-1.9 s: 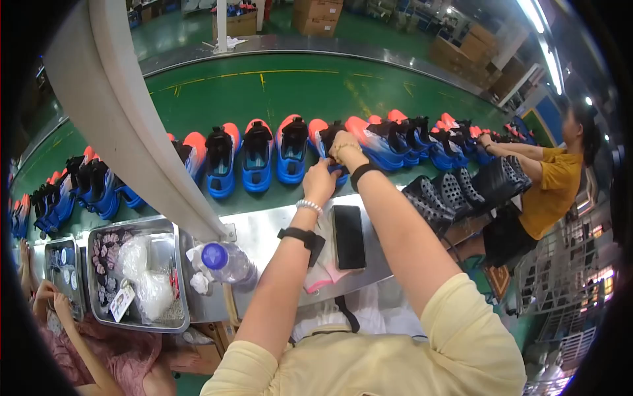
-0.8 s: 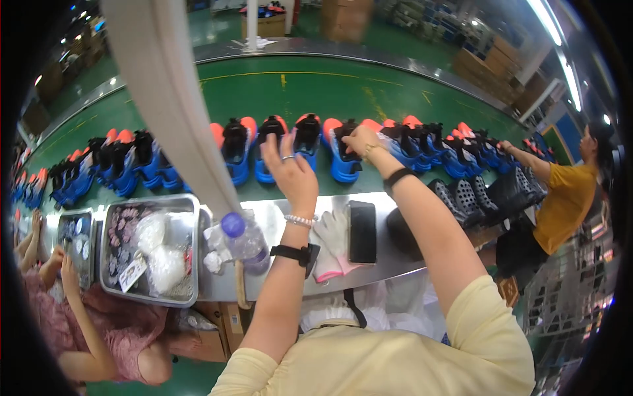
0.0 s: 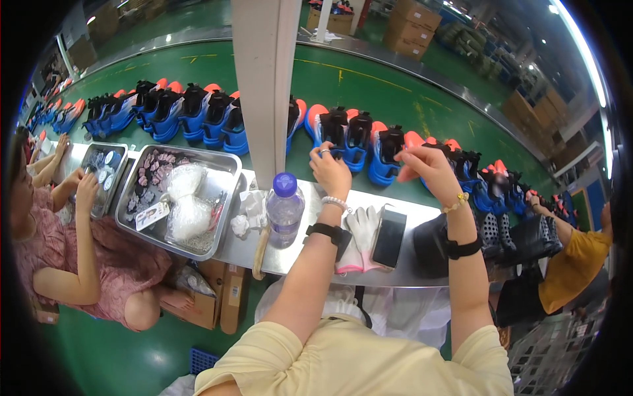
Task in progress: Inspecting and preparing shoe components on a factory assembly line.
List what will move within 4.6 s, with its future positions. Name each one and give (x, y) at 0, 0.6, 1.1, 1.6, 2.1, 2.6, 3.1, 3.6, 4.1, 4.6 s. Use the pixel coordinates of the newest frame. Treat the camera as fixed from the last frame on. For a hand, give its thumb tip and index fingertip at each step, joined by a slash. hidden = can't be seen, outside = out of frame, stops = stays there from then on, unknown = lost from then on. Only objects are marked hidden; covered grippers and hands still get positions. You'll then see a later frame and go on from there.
black perforated shoe insert: hidden hidden hidden hidden hidden hidden hidden (554, 231) (555, 226) (538, 168)
blue and coral sneaker: (431, 160) (431, 160) (431, 160) (431, 160) (431, 160) (431, 160) (431, 160) (431, 160) (431, 160) (402, 153)
left hand: (339, 158)/(330, 145) (339, 148)/(323, 130) (357, 151)/(345, 133) (432, 152)/(430, 134) (445, 175)/(445, 159) (441, 173)/(432, 165) (455, 176)/(452, 168) (535, 298)/(541, 283) (533, 312)/(536, 294) (404, 166)/(398, 142)

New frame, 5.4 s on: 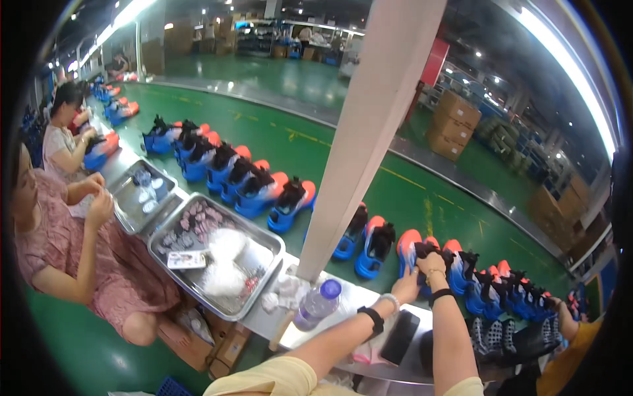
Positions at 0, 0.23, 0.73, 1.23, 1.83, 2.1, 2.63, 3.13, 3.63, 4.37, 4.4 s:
black perforated shoe insert: hidden hidden hidden (556, 324) (556, 324) (561, 321) (443, 254) (424, 247) (418, 247) hidden hidden
blue and coral sneaker: (415, 259) (408, 256) (408, 258) (401, 249) (394, 247) stops
blue and coral sneaker: (465, 278) (465, 278) (465, 278) (465, 278) (441, 266) (434, 261) (425, 258) (418, 254) (414, 254) stops
left hand: (415, 279)/(414, 261) (413, 277)/(411, 266) (408, 280)/(407, 268) (387, 262)/(386, 248) (426, 258)/(430, 249) (427, 254)/(433, 240) (420, 275)/(419, 265) (417, 275)/(417, 267) (417, 274)/(414, 266) (403, 251)/(400, 240) (406, 250)/(401, 237)
right hand: (415, 256)/(424, 257) (413, 257)/(422, 256) (410, 247)/(415, 244) (522, 267)/(522, 261) (554, 342)/(561, 336) (559, 336)/(563, 331) (449, 265)/(459, 257) (422, 254)/(425, 253) (415, 250)/(424, 249) (440, 262)/(435, 262) (460, 266)/(455, 265)

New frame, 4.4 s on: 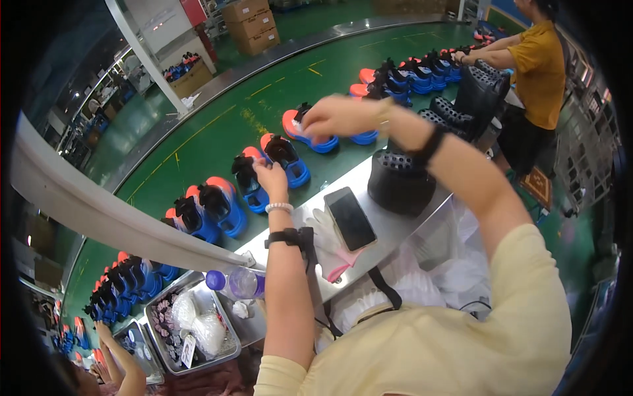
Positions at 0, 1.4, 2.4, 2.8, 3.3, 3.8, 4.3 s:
black perforated shoe insert: (487, 73) (478, 45) (465, 93) (501, 77) (392, 72) (291, 150) (286, 152)
blue and coral sneaker: (310, 131) (312, 145) (323, 144) (323, 144) (309, 148) (298, 159) (292, 162)
left hand: (275, 162)/(262, 158) (329, 159)/(322, 150) (426, 109)/(428, 101) (299, 141)/(298, 142) (295, 145)/(293, 130) (312, 177)/(294, 169) (310, 175)/(300, 167)
right hand: (306, 136)/(307, 136) (488, 61)/(494, 49) (485, 112)/(481, 99) (503, 88)/(515, 89) (403, 83)/(407, 66) (297, 150)/(300, 145) (292, 159)/(299, 150)

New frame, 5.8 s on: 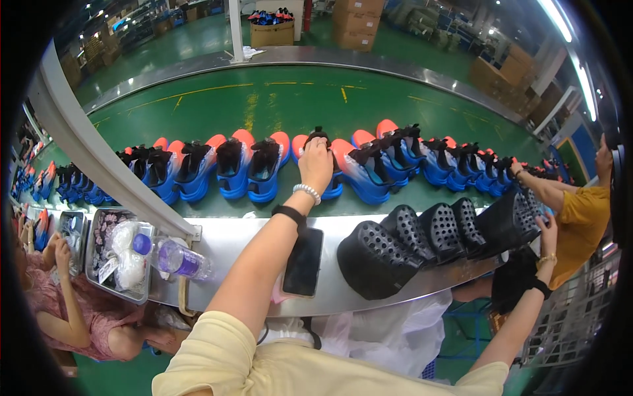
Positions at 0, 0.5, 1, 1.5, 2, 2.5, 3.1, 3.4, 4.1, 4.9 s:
black perforated shoe insert: (534, 203) (556, 171) (313, 155) (318, 151) (311, 150) (305, 142) hidden hidden hidden hidden
black perforated shoe insert: hidden hidden hidden hidden hidden hidden (532, 216) (530, 214) (366, 158) (334, 158)
blue and coral sneaker: (318, 163) (315, 167) (314, 165) (314, 164) (309, 165) (304, 165) (274, 158) stops
blue and coral sneaker: (360, 172) (360, 172) (360, 172) (360, 172) (360, 172) (360, 172) (360, 172) (345, 164) (331, 173) (324, 169)
left hand: (330, 150)/(326, 142) (310, 179)/(313, 164) (311, 185)/(312, 177) (314, 189)/(309, 179) (307, 184)/(305, 179) (303, 182)/(304, 169) (382, 180)/(378, 153) (360, 174)/(362, 168) (326, 187)/(313, 159) (329, 196)/(328, 182)
right hand: (539, 219)/(543, 212) (555, 188)/(556, 183) (310, 159)/(324, 149) (318, 160)/(323, 158) (303, 159)/(315, 155) (298, 159)/(308, 153) (546, 211)/(557, 207) (530, 227)/(542, 224) (369, 178)/(391, 171) (330, 171)/(342, 167)

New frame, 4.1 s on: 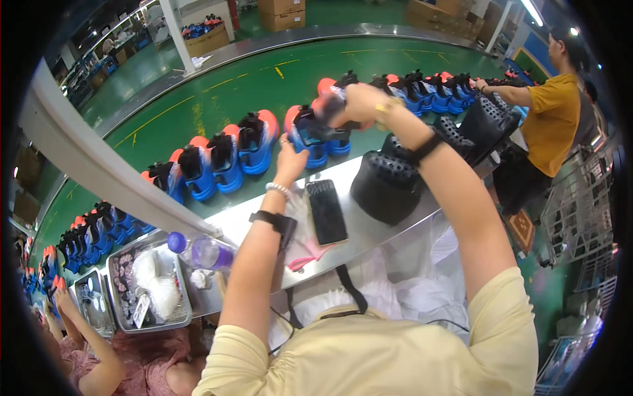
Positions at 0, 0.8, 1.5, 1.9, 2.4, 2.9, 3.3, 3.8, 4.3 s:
black perforated shoe insert: (331, 111) (303, 126) (298, 129) (292, 126) hidden hidden hidden hidden hidden
black perforated shoe insert: hidden hidden hidden hidden hidden (501, 106) (519, 98) (323, 116) (317, 120)
blue and coral sneaker: (307, 137) (298, 136) (297, 139) (297, 138) (287, 137) (276, 137) stops
blue and coral sneaker: (334, 131) (334, 131) (334, 131) (334, 131) (334, 131) (323, 130) (320, 133) (317, 132) (311, 131)
left hand: (306, 152)/(286, 134) (312, 158)/(306, 148) (307, 158)/(301, 150) (308, 159)/(299, 147) (285, 161)/(275, 147) (320, 125)/(317, 117) (315, 131)/(317, 119) (328, 148)/(321, 141) (327, 151)/(321, 147)
right hand: (340, 125)/(357, 114) (305, 137)/(313, 131) (300, 136)/(303, 132) (295, 132)/(296, 129) (429, 55)/(425, 46) (514, 111)/(517, 105) (522, 113)/(524, 108) (336, 124)/(346, 111) (319, 133)/(323, 127)

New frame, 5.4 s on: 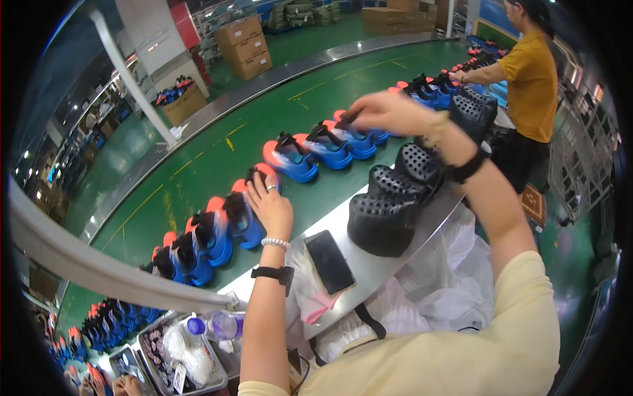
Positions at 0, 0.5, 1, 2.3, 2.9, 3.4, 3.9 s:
black perforated shoe insert: (467, 107) (468, 110) (447, 78) (281, 177) (277, 181) hidden hidden
blue and coral sneaker: (290, 159) (290, 159) (293, 184) (292, 188) (280, 192) (271, 198) (271, 198)
blue and coral sneaker: (324, 147) (324, 147) (324, 147) (324, 147) (324, 147) (324, 147) (306, 178)
left hand: (277, 198)/(268, 180) (332, 164)/(316, 157) (313, 190)/(303, 179) (299, 205)/(290, 196) (295, 207)/(285, 191) (350, 195)/(343, 189) (305, 177)/(297, 160)
right hand: (357, 125)/(354, 114) (476, 120)/(486, 114) (457, 94)/(462, 91) (289, 186)/(291, 179) (290, 176)/(293, 171) (485, 78)/(489, 70) (488, 106)/(487, 96)

